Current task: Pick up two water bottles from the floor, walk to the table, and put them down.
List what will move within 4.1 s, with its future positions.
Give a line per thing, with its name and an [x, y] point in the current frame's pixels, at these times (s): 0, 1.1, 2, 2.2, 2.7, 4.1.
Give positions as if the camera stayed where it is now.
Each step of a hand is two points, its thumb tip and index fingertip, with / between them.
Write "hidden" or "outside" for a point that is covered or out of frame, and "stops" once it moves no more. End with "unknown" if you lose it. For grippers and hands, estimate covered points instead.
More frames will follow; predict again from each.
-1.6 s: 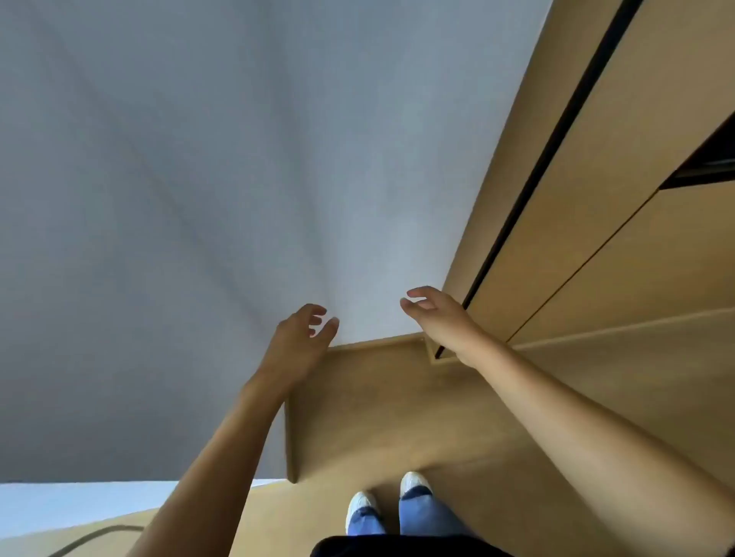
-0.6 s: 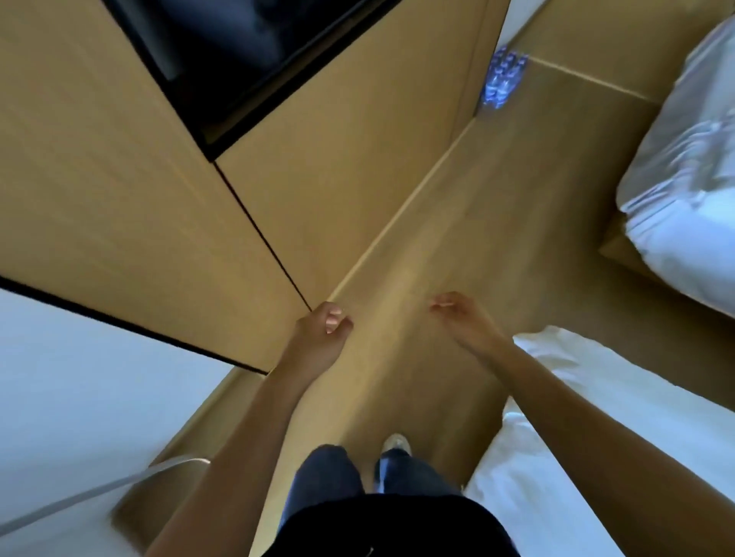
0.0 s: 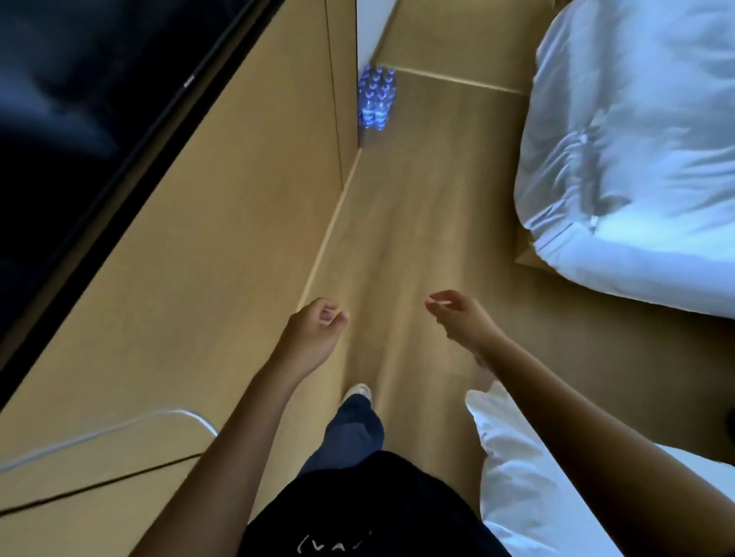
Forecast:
left hand: [344, 308]/[340, 304] [460, 4]/[454, 14] outside outside outside [396, 75]/[383, 80]
right hand: [425, 299]/[427, 297] [507, 8]/[503, 22] outside outside outside [398, 73]/[391, 71]

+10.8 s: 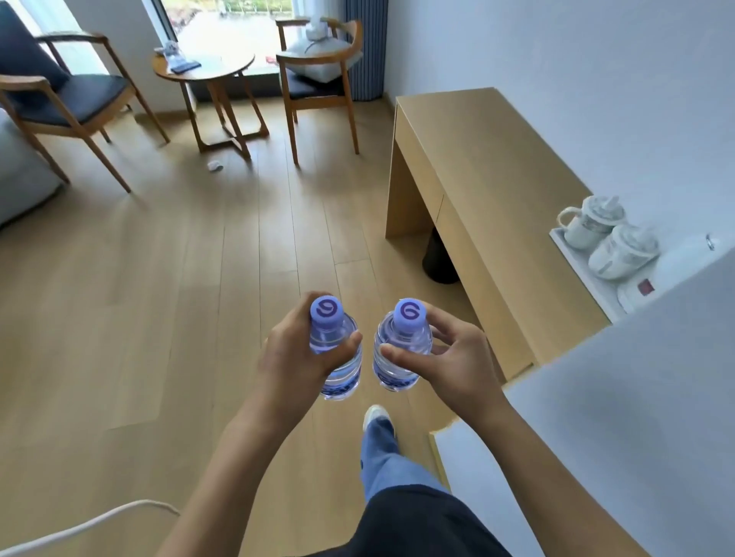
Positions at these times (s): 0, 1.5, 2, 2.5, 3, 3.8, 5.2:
clear water bottle with blue cap: [333, 347] [392, 46] [459, 45] [488, 53] [493, 61] [491, 66] hidden
clear water bottle with blue cap: [402, 345] [416, 56] [483, 60] [506, 66] [506, 78] [505, 78] hidden
left hand: [361, 337]/[339, 316] [403, 52]/[401, 38] [468, 47]/[463, 43] [496, 55]/[493, 52] [500, 66]/[499, 59] [477, 78]/[482, 69] [372, 374]/[384, 392]
right hand: [384, 350]/[400, 309] [407, 55]/[421, 52] [474, 60]/[490, 55] [501, 68]/[513, 61] [501, 76]/[519, 79] [498, 81]/[518, 93] [312, 393]/[305, 421]

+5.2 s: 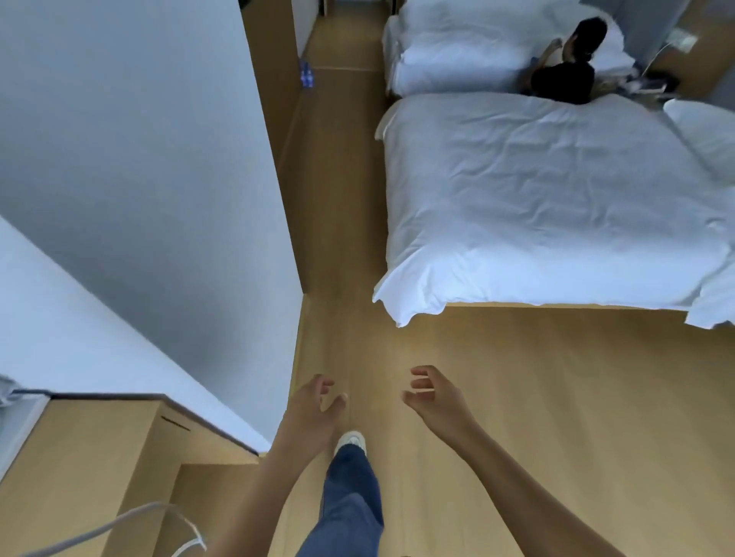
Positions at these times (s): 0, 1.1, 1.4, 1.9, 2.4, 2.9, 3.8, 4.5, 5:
left hand: [342, 391]/[335, 379] [363, 135]/[360, 137] [365, 112]/[362, 116] [341, 66]/[339, 71] [342, 34]/[340, 39] [340, 16]/[338, 21] outside outside outside
right hand: [401, 391]/[408, 372] [376, 128]/[377, 130] [376, 108]/[378, 109] [352, 62]/[354, 67] [354, 36]/[354, 38] [348, 20]/[348, 21] outside outside outside

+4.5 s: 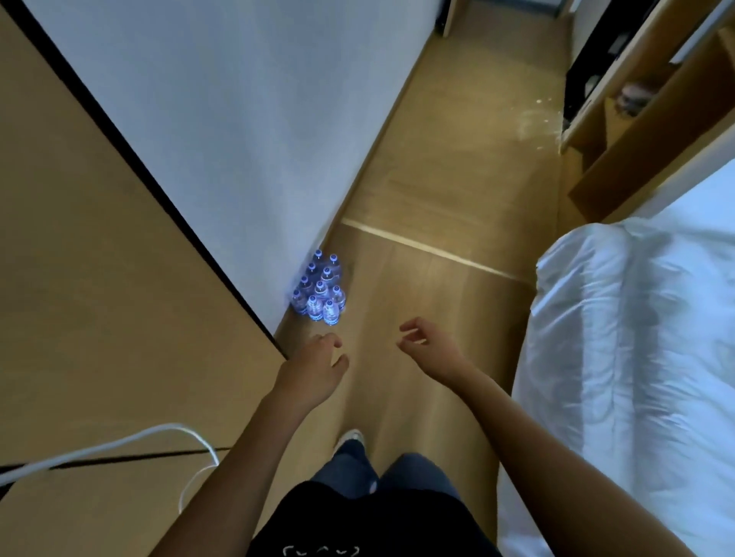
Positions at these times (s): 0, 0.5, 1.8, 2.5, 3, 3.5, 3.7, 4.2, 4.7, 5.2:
clear water bottle with blue cap: [331, 311] [331, 311] [331, 311] [331, 311] [331, 312] [329, 287] [324, 263] [329, 300] outside outside
clear water bottle with blue cap: [338, 297] [338, 297] [338, 297] [338, 297] [337, 297] [334, 263] [325, 238] [312, 249] [284, 547] outside
left hand: [346, 354]/[339, 344] [354, 242]/[347, 241] [343, 257]/[338, 265] [338, 296]/[324, 302] [340, 305]/[328, 302] [341, 278]/[326, 277] [337, 249]/[319, 248] [339, 270]/[321, 278] outside outside
right hand: [399, 339]/[400, 330] [391, 218]/[388, 215] [349, 225]/[342, 225] [340, 294]/[332, 288] [341, 303]/[331, 294] [341, 272]/[330, 258] [336, 247]/[320, 232] [331, 256]/[300, 245] outside outside

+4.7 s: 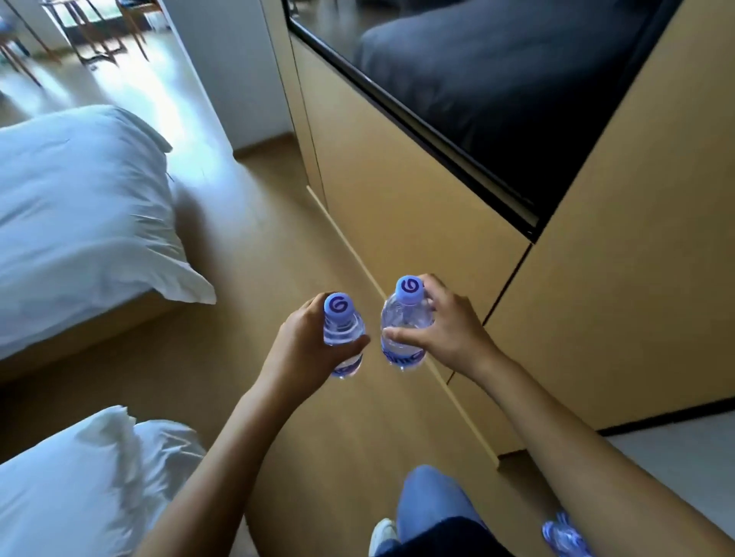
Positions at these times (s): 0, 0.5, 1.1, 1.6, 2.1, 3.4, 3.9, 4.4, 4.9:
clear water bottle with blue cap: [343, 334] [262, 136] [178, 35] outside outside outside outside outside outside
clear water bottle with blue cap: [407, 322] [302, 147] [214, 59] [176, 20] outside outside outside outside outside
left hand: [363, 338]/[348, 324] [288, 183]/[276, 175] [210, 81]/[200, 82] [168, 34]/[161, 36] [139, 5]/[131, 3] outside outside outside outside
right hand: [386, 335]/[404, 301] [297, 182]/[302, 157] [220, 92]/[220, 75] [182, 47]/[185, 37] [141, 6]/[144, 1] outside outside outside outside

